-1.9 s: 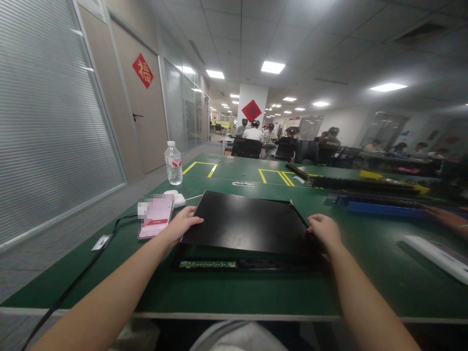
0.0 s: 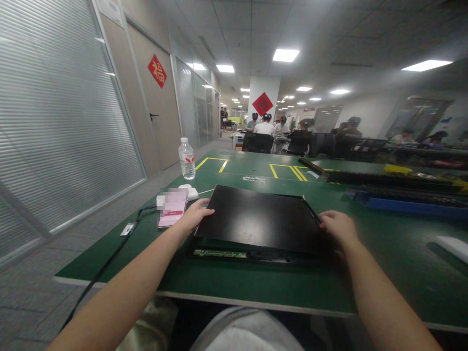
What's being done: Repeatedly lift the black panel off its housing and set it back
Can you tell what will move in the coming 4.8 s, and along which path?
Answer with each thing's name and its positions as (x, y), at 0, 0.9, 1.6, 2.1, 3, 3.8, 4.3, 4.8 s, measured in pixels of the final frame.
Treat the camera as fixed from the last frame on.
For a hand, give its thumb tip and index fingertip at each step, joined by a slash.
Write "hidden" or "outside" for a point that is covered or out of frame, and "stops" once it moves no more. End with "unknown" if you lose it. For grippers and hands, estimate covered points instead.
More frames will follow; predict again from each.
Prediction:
left hand: (216, 211)/(214, 201) (217, 217)/(215, 215) (216, 219)/(213, 212) (217, 221)/(217, 204) (211, 249)/(227, 221) (210, 245)/(227, 223) (210, 215)/(214, 212) (207, 217)/(216, 212)
right hand: (323, 219)/(319, 218) (323, 219)/(319, 219) (322, 218)/(320, 219) (323, 218)/(320, 219) (314, 223)/(305, 218) (313, 222)/(305, 218) (321, 224)/(314, 219) (321, 226)/(313, 221)

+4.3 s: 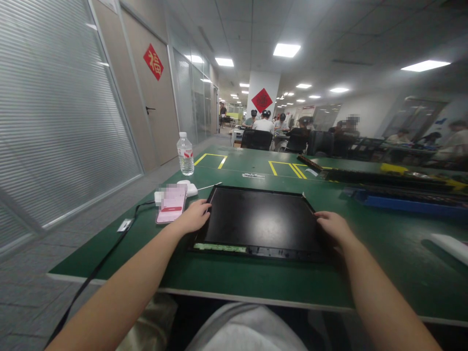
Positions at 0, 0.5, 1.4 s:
left hand: (209, 212)/(213, 208) (206, 213)/(214, 209) (207, 213)/(216, 196)

